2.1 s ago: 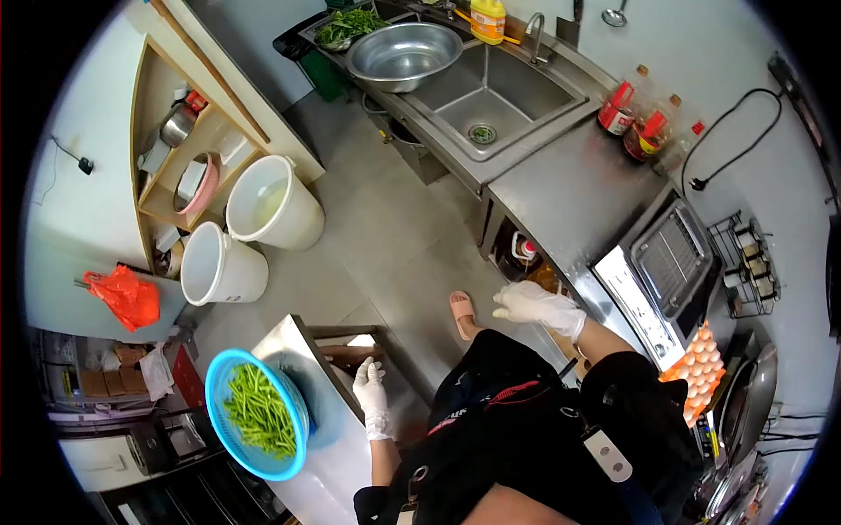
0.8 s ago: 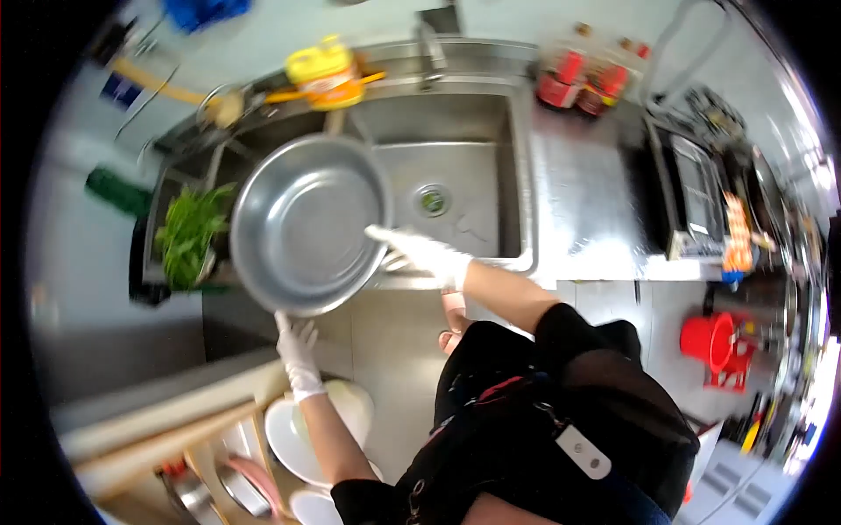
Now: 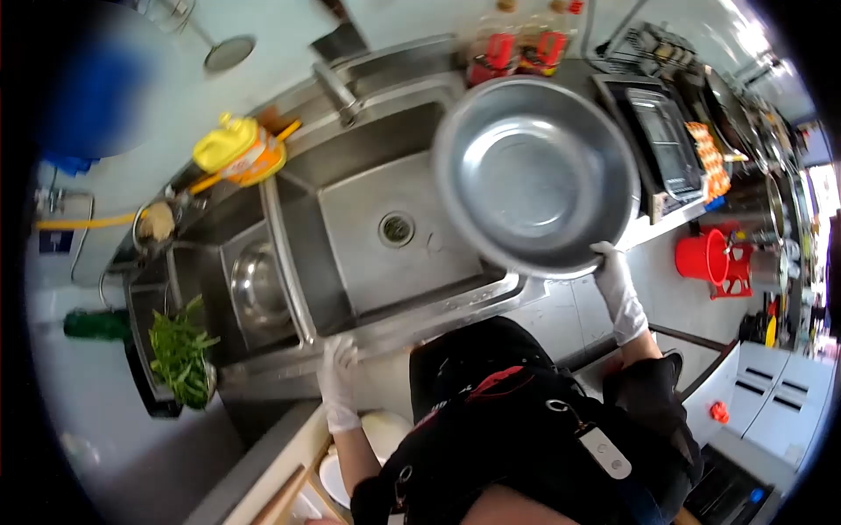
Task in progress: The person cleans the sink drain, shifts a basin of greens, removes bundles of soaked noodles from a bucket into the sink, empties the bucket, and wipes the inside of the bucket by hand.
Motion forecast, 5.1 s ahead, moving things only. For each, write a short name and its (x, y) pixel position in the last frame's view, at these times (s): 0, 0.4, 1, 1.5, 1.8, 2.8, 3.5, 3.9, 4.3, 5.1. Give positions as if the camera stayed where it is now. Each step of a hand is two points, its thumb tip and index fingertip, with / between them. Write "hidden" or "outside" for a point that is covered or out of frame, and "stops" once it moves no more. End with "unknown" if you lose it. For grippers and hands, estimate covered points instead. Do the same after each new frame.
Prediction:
large steel basin: (536, 177) (568, 164) (515, 150) stops
green vegetable scraps: (432, 243) (432, 243) (429, 247) (394, 228) stops
left hand: (327, 344)/(340, 337) (308, 340)/(315, 336) (265, 350)/(271, 345) (269, 322)/(275, 318) (272, 322)/(278, 317) (279, 324)/(286, 319) (278, 324)/(285, 320) (282, 322)/(289, 317) (284, 321)/(290, 315) (280, 327)/(286, 321)
right hand: (595, 246)/(590, 243) (594, 230)/(589, 229) (443, 240)/(449, 242) (407, 230)/(407, 231) (402, 269)/(407, 264) (414, 224)/(414, 221) (398, 239)/(396, 236) (410, 218)/(404, 214) (417, 237)/(411, 234) (396, 250)/(396, 247)

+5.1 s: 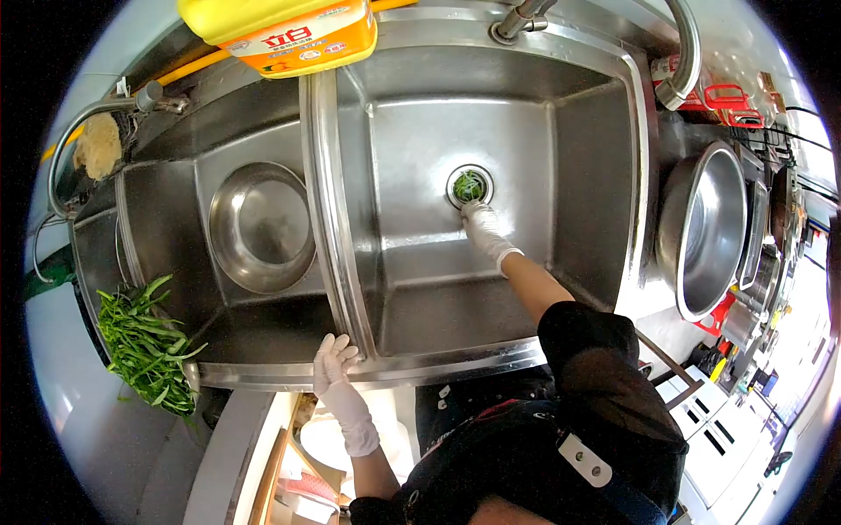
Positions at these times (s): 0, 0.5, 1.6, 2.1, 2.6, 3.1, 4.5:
perforated metal drain strainer: (469, 186) (469, 186) (468, 186) (472, 190) (498, 181) (273, 196) hidden
green vegetable scraps: (469, 186) (469, 186) (469, 185) (472, 189) (498, 179) (263, 205) (118, 279)
left hand: (326, 355)/(329, 337) (329, 354)/(333, 337) (328, 350)/(332, 335) (336, 349)/(338, 333) (316, 381)/(320, 364) (184, 442)/(195, 424) (193, 429)/(187, 422)
right hand: (468, 219)/(467, 215) (466, 231)/(467, 230) (467, 210)/(463, 205) (476, 208)/(472, 207) (507, 198)/(506, 199) (342, 212)/(327, 200) (153, 208)/(162, 197)

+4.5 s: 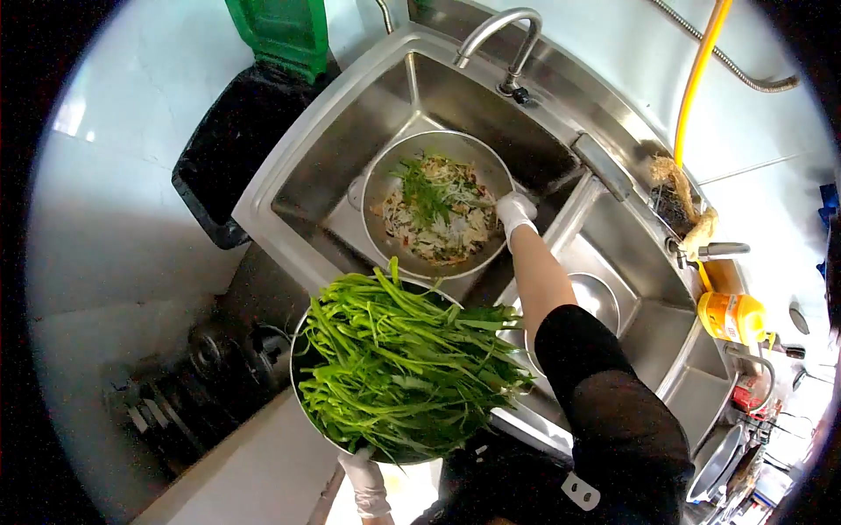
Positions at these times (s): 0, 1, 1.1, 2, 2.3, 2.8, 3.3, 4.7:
perforated metal drain strainer: hidden (494, 183) (520, 196) (526, 227) (470, 220) (469, 220) (485, 221) (580, 200)
left hand: (368, 446)/(355, 429) (376, 452)/(361, 426) (371, 451)/(362, 424) (343, 465)/(334, 436) (236, 387)/(220, 363) (361, 195)/(363, 185) (436, 227)/(452, 205) (415, 194)/(413, 182)
right hand: (500, 197)/(510, 199) (505, 178)/(498, 179) (538, 189)/(528, 189) (551, 209)/(544, 215) (500, 191)/(493, 201) (481, 187)/(469, 183) (510, 191)/(485, 177) (562, 195)/(553, 206)

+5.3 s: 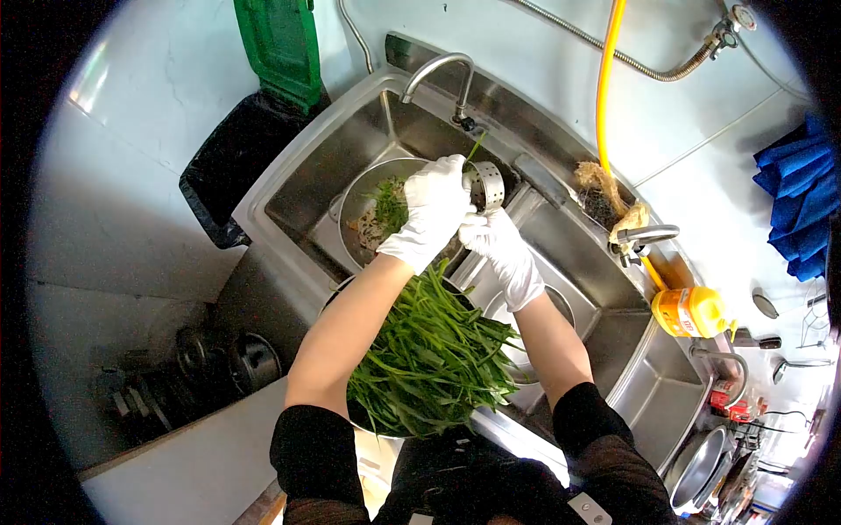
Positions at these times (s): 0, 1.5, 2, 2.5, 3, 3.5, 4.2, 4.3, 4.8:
perforated metal drain strainer: (484, 186) (488, 184) (436, 157) (434, 168) (442, 165) (435, 158) (429, 145) (430, 145) (462, 162)
left hand: (462, 180)/(457, 163) (436, 177)/(431, 160) (413, 156)/(408, 148) (412, 166)/(408, 162) (423, 164)/(421, 154) (413, 165)/(415, 153) (407, 151)/(402, 140) (407, 151)/(402, 141) (444, 162)/(439, 159)
right hand: (472, 198)/(471, 203) (477, 195)/(475, 199) (461, 209)/(461, 204) (442, 194)/(440, 191) (457, 175)/(461, 176) (435, 178)/(443, 170) (437, 167)/(432, 166) (436, 167)/(431, 165) (497, 188)/(502, 177)

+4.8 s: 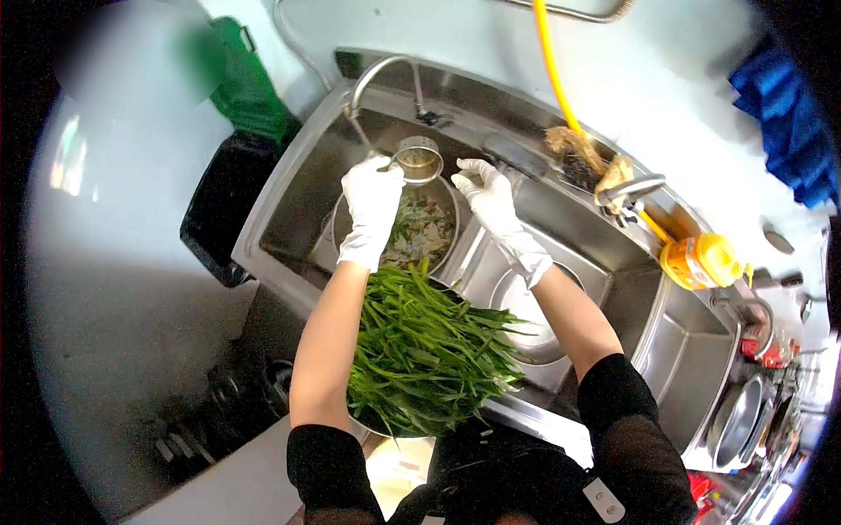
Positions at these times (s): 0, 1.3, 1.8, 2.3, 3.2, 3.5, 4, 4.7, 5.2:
perforated metal drain strainer: (418, 160) (639, 365) stops
left hand: (396, 166)/(392, 164) (637, 394)/(637, 381) (657, 419)/(653, 397) (575, 435)/(571, 435) (538, 504)/(532, 501) outside outside (504, 500)/(502, 501) (641, 416)/(637, 422)
right hand: (457, 177)/(461, 165) (642, 374)/(639, 375) (686, 376)/(688, 372) (652, 385)/(651, 379) (670, 448)/(661, 444) (634, 407)/(633, 403) (519, 509)/(514, 500) (603, 419)/(605, 419) (696, 391)/(693, 392)

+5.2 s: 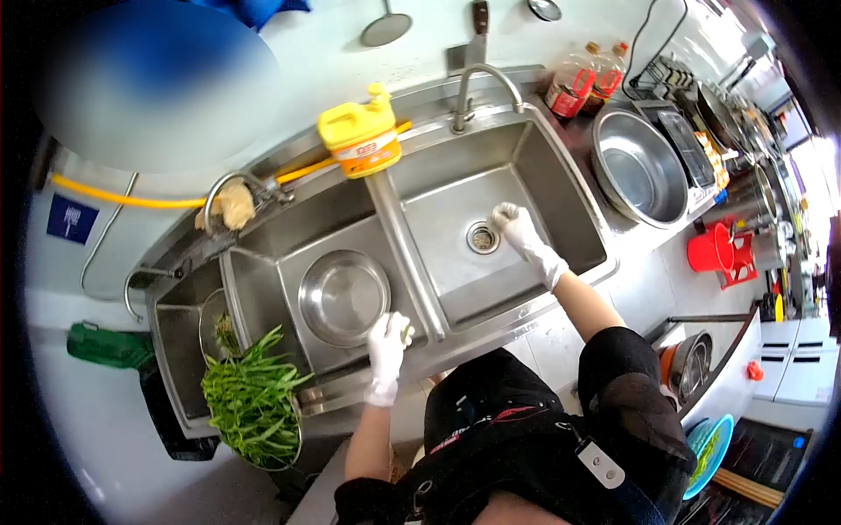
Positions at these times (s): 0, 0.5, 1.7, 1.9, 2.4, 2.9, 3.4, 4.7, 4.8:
steel faucet lever: (469, 110) (463, 117) (471, 116) (471, 116) (469, 122) (462, 121) (472, 127) hidden hidden
left hand: (399, 315)/(406, 322) (480, 174)/(489, 170) (499, 172)/(507, 177) (497, 178)/(503, 178) (476, 216)/(482, 215) (466, 244)/(473, 246) (446, 244)/(452, 245) (258, 483)/(256, 477) (228, 484)/(216, 478)
right hand: (494, 214)/(490, 219) (473, 102)/(468, 97) (500, 182)/(497, 187) (514, 181)/(504, 179) (489, 118)/(481, 114) (472, 99)/(470, 102) (475, 207)/(473, 206) (324, 398)/(328, 400) (317, 442)/(319, 442)

